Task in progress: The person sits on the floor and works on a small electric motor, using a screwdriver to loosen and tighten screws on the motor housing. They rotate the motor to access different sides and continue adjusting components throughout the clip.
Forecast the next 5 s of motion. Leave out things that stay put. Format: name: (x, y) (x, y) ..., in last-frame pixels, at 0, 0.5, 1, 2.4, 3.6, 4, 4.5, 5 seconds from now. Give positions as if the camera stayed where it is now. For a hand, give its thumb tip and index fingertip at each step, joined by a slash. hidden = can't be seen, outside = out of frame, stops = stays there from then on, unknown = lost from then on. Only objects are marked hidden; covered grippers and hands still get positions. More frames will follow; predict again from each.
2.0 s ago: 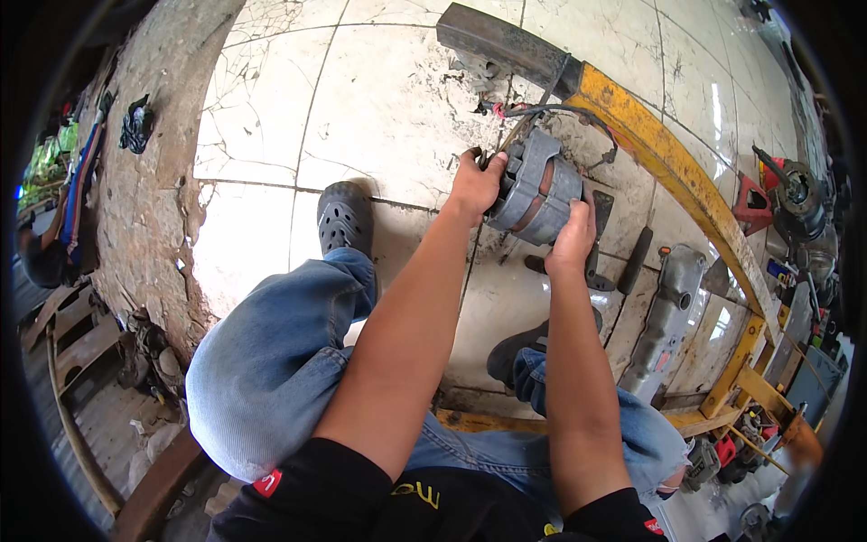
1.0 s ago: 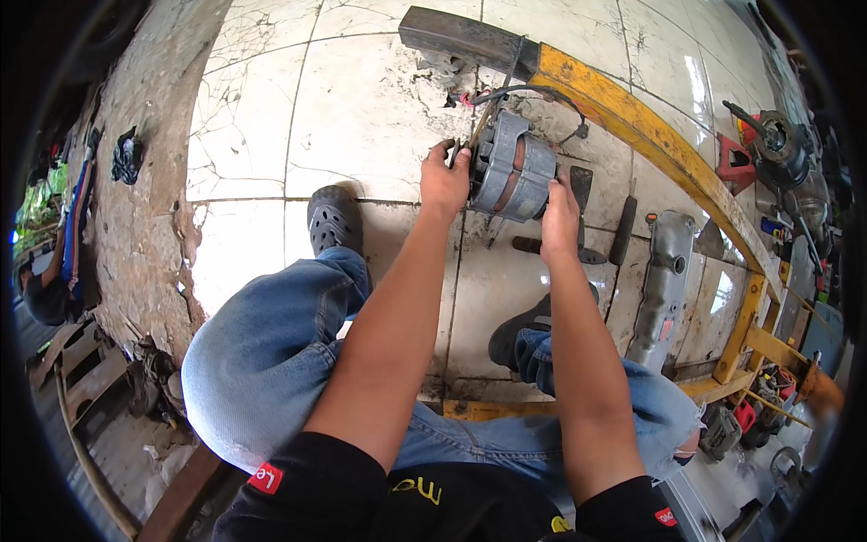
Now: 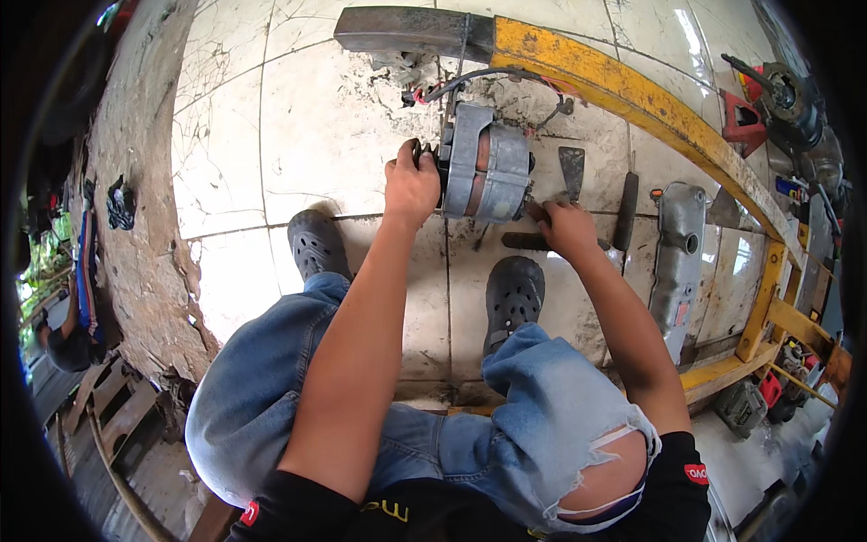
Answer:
folded reddish-brown sandpaper: (536, 211) (572, 161) (540, 120) (506, 145) (499, 134) (505, 137) (503, 135) (505, 155)
left hand: (427, 157)/(411, 145) (425, 157)/(420, 150) (434, 160)/(435, 146) (449, 159)/(442, 144) (442, 160)/(437, 144) stops
right hand: (544, 224)/(549, 215) (576, 180)/(584, 167) (540, 148)/(546, 142) (485, 169)/(522, 130) (494, 173)/(516, 141) (504, 160)/(522, 135) (510, 171)/(515, 143) (516, 194)/(519, 170)

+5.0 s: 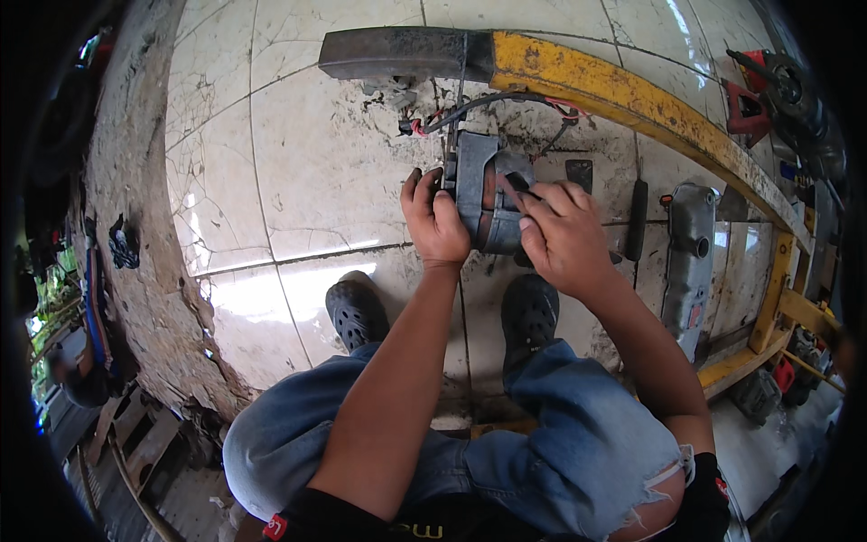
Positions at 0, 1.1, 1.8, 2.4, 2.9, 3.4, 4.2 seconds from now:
folded reddish-brown sandpaper: (512, 191) (520, 202) (543, 193) (526, 155) (519, 160) (512, 165) hidden
right hand: (524, 225)/(525, 198) (550, 218)/(533, 198) (518, 244)/(513, 205) (526, 171)/(518, 162) (536, 214)/(523, 193) (518, 193)/(507, 172) (509, 227)/(497, 196)

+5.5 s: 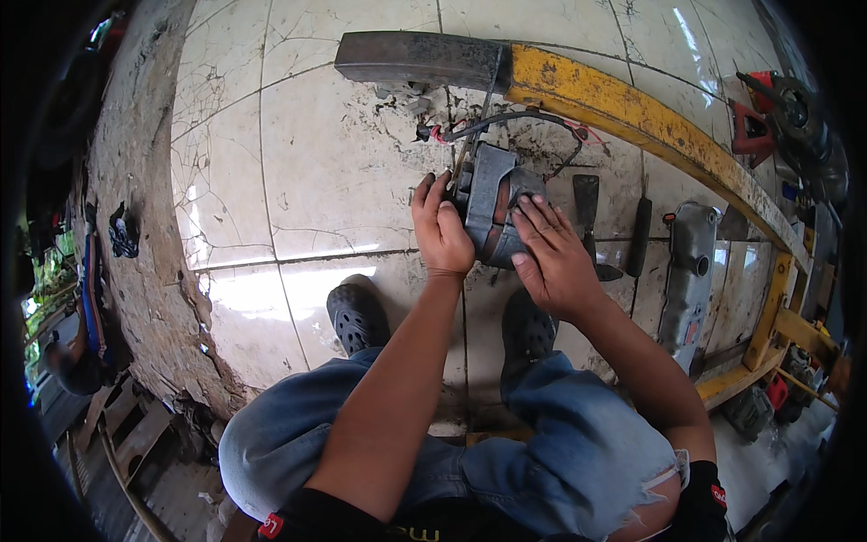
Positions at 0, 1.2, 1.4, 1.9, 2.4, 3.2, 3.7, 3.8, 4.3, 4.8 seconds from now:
grey metal electric motor (alternator): (500, 207) (499, 206) (500, 208) (490, 209) (479, 207) (526, 189) (521, 185) (524, 185) (532, 185) (534, 187)
folded reddish-brown sandpaper: hidden (533, 198) (531, 170) (523, 172) (513, 169) (555, 161) (558, 164) hidden hidden hidden
left hand: (444, 202)/(445, 174) (438, 203)/(441, 175) (441, 201)/(441, 171) (427, 174)/(425, 177) (422, 189)/(429, 190) (467, 157)/(469, 160) (475, 165)/(459, 153) (482, 166)/(468, 155) (487, 172)/(483, 156) (485, 176)/(481, 160)
right hand: (525, 240)/(522, 204) (536, 239)/(527, 206) (537, 196)/(531, 172) (527, 195)/(521, 173) (514, 176)/(509, 161) (564, 182)/(558, 159) (543, 214)/(558, 170) (532, 206)/(555, 160) (530, 217)/(559, 157) (532, 229)/(559, 172)

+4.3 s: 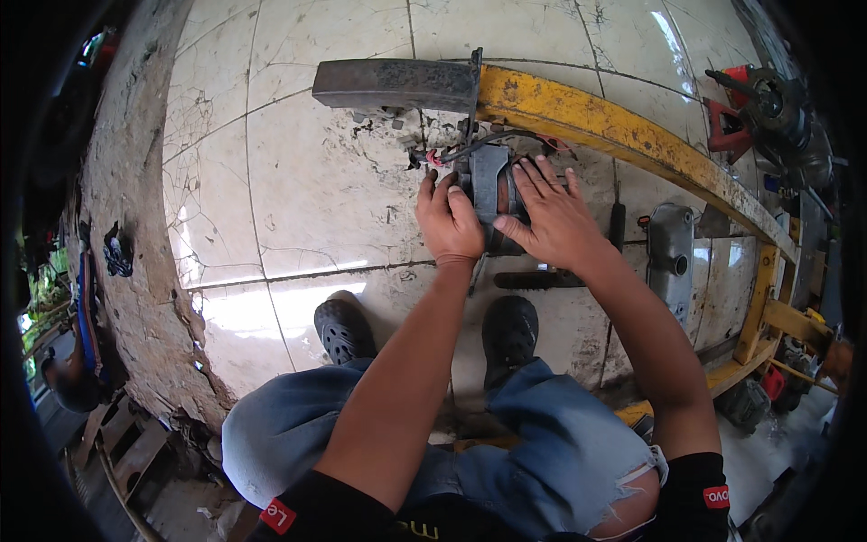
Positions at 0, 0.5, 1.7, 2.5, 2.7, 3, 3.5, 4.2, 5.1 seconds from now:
folded reddish-brown sandpaper: hidden hidden hidden hidden (542, 195) (540, 192) (536, 187) (530, 179) (543, 191)
right hand: (497, 232)/(524, 172) (499, 243)/(524, 186) (514, 178)/(521, 163) (520, 203)/(533, 167) (525, 252)/(533, 207) (515, 198)/(522, 168) (523, 212)/(542, 171) (508, 246)/(522, 198) (526, 250)/(535, 211)

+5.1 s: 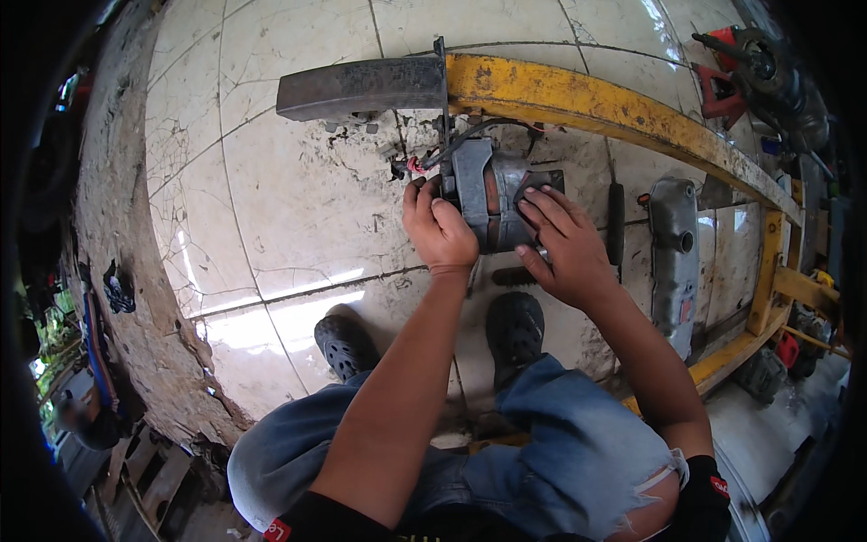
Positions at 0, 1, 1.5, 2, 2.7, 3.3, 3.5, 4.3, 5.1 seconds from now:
grey metal electric motor (alternator): (492, 198) (493, 197) (491, 193) (477, 196) (459, 199) (469, 197) stops
folded reddish-brown sandpaper: (534, 183) (533, 204) (531, 169) (566, 294) stops
silver flat screwdriver shaft: (473, 278) (473, 278) (473, 278) (473, 278) (443, 262) (628, 228) (605, 169) (565, 104) (556, 134)
left hand: (440, 200)/(433, 180) (439, 198)/(433, 180) (437, 196)/(433, 178) (414, 181)/(420, 174) (409, 169)/(417, 179) stops
right hand: (522, 246)/(527, 204) (522, 239)/(526, 205) (524, 226)/(524, 194) (571, 275)/(573, 268) (470, 278)/(468, 276) (609, 239)/(601, 227) (585, 182)/(577, 176) (537, 127)/(535, 124) (539, 147)/(535, 147)

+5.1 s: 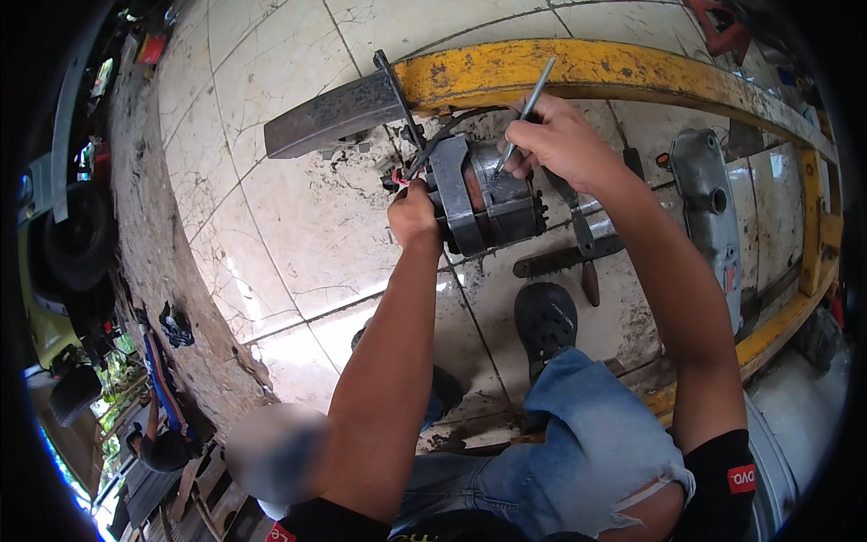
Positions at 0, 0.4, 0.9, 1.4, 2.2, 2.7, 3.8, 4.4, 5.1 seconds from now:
silver flat screwdriver shaft: (526, 114) (527, 110) (548, 98) (558, 136) (538, 102) (551, 143) (531, 131) (536, 106) (529, 106)
right hand: (513, 132)/(511, 133) (511, 127)/(508, 125) (524, 113)/(520, 111) (528, 147)/(529, 152) (507, 115)/(511, 117) (528, 148)/(531, 153) (508, 141)/(515, 149) (510, 117)/(514, 128) (502, 118)/(505, 126)

